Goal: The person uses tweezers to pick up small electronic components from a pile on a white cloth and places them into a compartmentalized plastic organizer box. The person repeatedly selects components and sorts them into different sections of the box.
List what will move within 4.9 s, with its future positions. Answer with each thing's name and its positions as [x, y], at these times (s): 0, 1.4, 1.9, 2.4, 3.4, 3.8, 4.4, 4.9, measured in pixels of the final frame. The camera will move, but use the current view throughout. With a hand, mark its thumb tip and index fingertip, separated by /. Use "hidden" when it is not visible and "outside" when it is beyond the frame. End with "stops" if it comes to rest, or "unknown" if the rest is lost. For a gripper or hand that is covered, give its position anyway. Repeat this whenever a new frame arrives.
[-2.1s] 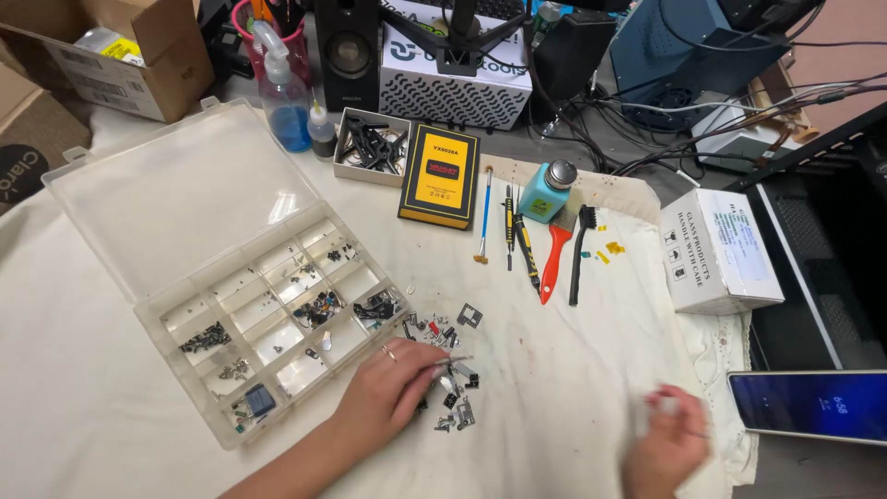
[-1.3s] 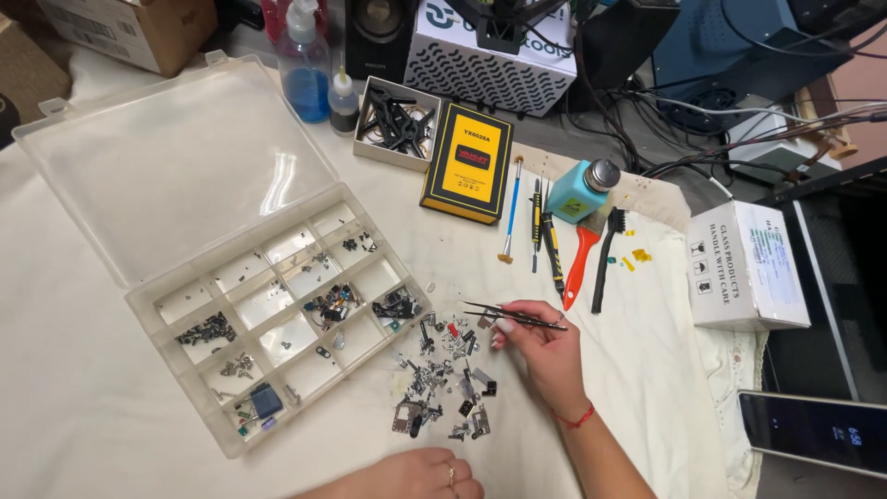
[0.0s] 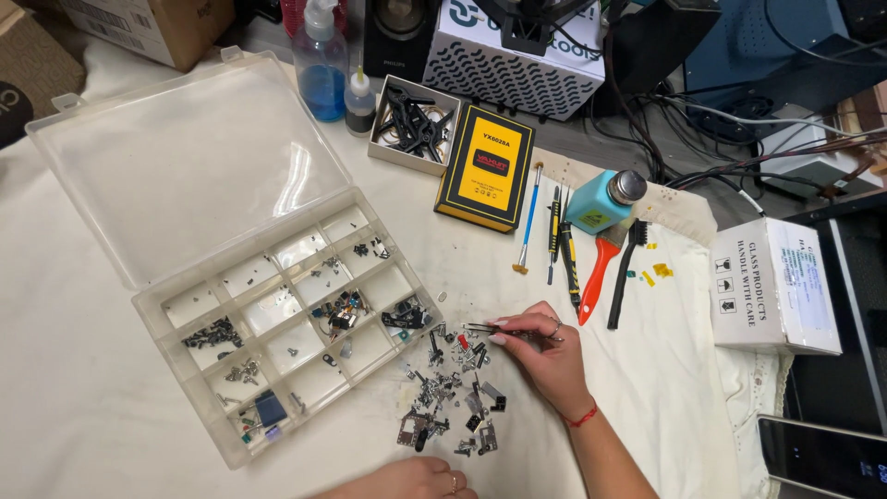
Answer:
black curved tweezers: [509, 330] [281, 258] [278, 248] [369, 273] [561, 371] [552, 387] [540, 382] [531, 347]
right hand: [494, 339]/[498, 327] [256, 275]/[264, 255] [252, 265]/[257, 245] [341, 282]/[348, 267] [540, 368]/[540, 361] [522, 391]/[526, 378] [517, 389]/[514, 374] [506, 350]/[507, 340]

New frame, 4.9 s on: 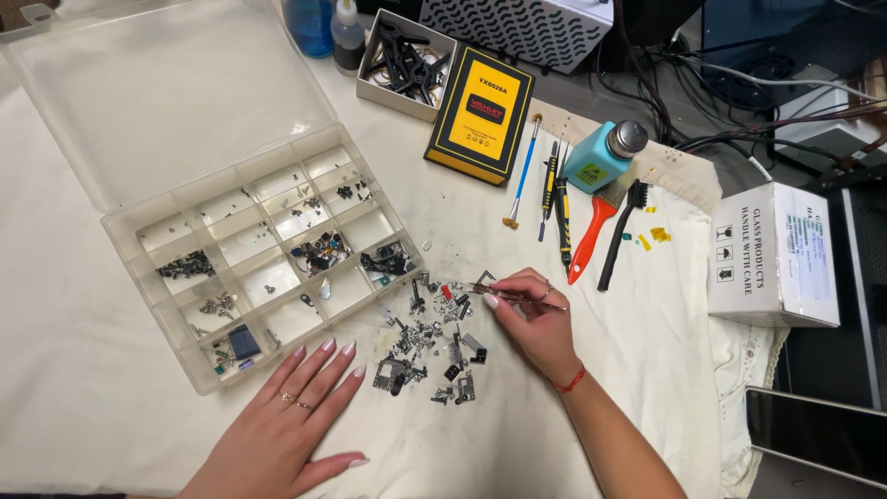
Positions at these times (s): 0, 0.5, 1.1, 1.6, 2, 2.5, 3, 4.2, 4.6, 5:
black curved tweezers: [516, 297] [513, 301] [519, 302] [465, 267] [304, 186] [295, 174] [474, 228] [455, 320] [449, 324] [448, 326]
left hand: [368, 464]/[365, 372] [368, 461]/[365, 374] [368, 457]/[365, 375] [369, 460]/[363, 381] [358, 456]/[366, 383] [353, 440]/[370, 383] [362, 457]/[360, 384] [382, 454]/[365, 373] stops
right hand: [489, 298]/[491, 288] [488, 302]/[488, 295] [491, 303]/[492, 295] [427, 270]/[427, 261] [269, 197]/[268, 190] [261, 185]/[260, 176] [442, 227]/[448, 207] [427, 318]/[435, 310] [422, 319]/[430, 314] [422, 320]/[427, 318]

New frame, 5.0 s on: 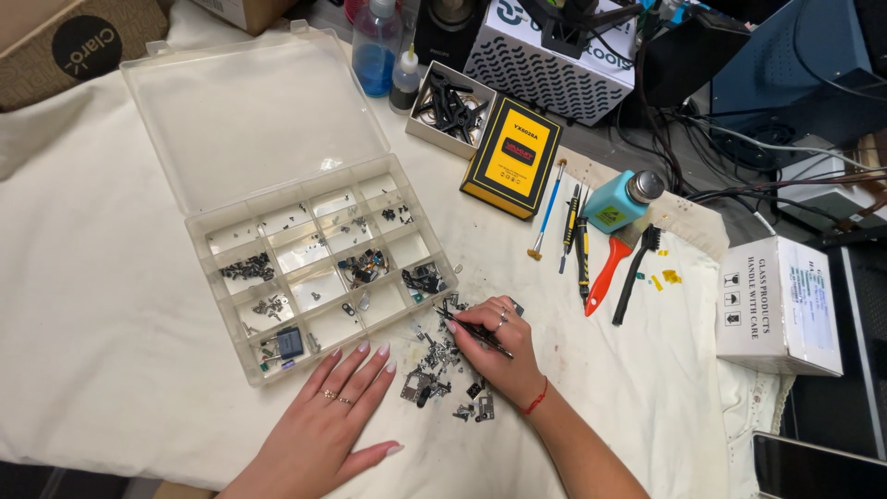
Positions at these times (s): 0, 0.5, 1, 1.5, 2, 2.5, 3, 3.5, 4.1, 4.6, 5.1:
black curved tweezers: [474, 331] [474, 333] [471, 340] [468, 347] [466, 349] [457, 350] [458, 351] [461, 352] [466, 353] [468, 354] [478, 351]
right hand: [450, 324]/[455, 322] [448, 326]/[455, 324] [444, 335]/[450, 330] [441, 344]/[448, 337] [437, 345]/[445, 338] [427, 349]/[433, 340] [431, 349]/[436, 342] [433, 347]/[438, 344] [436, 348]/[440, 345] [438, 347]/[443, 346] [449, 346]/[457, 344]

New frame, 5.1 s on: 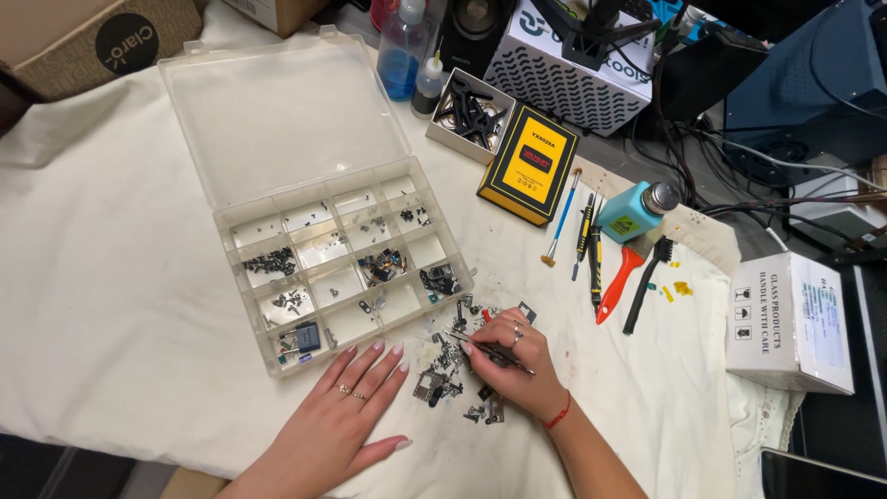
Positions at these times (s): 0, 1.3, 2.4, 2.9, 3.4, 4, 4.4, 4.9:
black curved tweezers: [492, 352] [491, 356] [362, 215] [471, 279] [499, 353] [474, 347] [475, 347] [481, 356]
tiny silver component: [448, 334] [434, 324] [308, 204] hidden hidden hidden hidden hidden
right hand: [464, 346]/[471, 344] [459, 346]/[465, 348] [336, 215]/[341, 213] [440, 276]/[446, 264] [474, 348]/[479, 337] [448, 342]/[457, 338] [448, 341]/[458, 339] [450, 349]/[461, 346]

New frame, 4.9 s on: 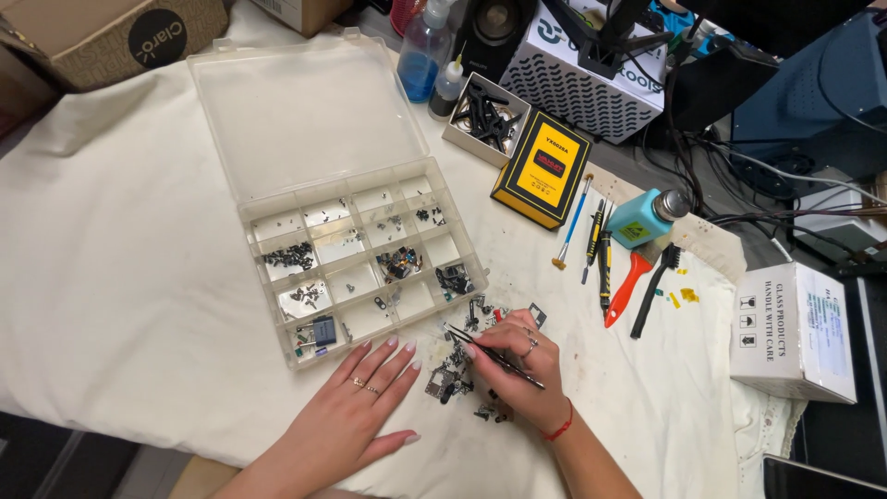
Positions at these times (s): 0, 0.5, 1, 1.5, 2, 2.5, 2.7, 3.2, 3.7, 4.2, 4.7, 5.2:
black curved tweezers: [496, 356] [448, 267] [387, 213] [501, 272] [562, 374] [563, 371] [565, 371] [571, 352] [577, 343] [568, 345] stops
tiny silver component: [446, 327] [394, 242] [334, 199] hidden hidden hidden hidden hidden hidden hidden hidden hidden
left hand: [420, 437]/[417, 369] [423, 437]/[420, 369] [422, 437]/[420, 370] [421, 435]/[417, 369] [424, 427]/[420, 363] [421, 424]/[425, 361] [420, 421]/[425, 361] [422, 417]/[425, 360] stops
right hand: [465, 348]/[477, 346] [413, 260]/[421, 258] [361, 212]/[367, 211] [472, 264]/[483, 255] [541, 365]/[548, 358] [536, 362]/[542, 358] [538, 366]/[543, 361] [548, 360]/[547, 351] [558, 348]/[555, 345] [546, 351]/[552, 347] [546, 348]/[549, 352] [554, 346]/[561, 346]

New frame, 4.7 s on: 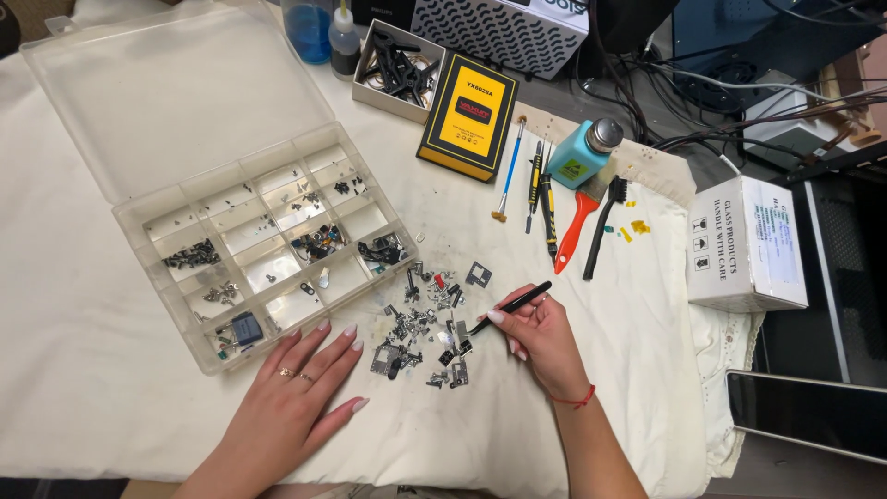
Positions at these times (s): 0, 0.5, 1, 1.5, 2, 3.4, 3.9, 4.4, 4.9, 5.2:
black curved tweezers: [513, 305] [516, 305] [506, 290] [410, 221] [354, 230] [380, 270] [382, 272] [398, 272] [387, 274] [410, 274]
small gray rectangular metal plate: [462, 331] [465, 330] [451, 319] [360, 266] hidden [345, 269] stops
right hand: [491, 312]/[496, 315] [500, 308]/[508, 307] [491, 296]/[498, 293] [381, 243]/[398, 230] [349, 252]/[365, 245] [354, 269]/[373, 277] [355, 268]/[375, 279] [363, 265]/[385, 271] [357, 270]/[376, 284] [378, 266]/[395, 274]

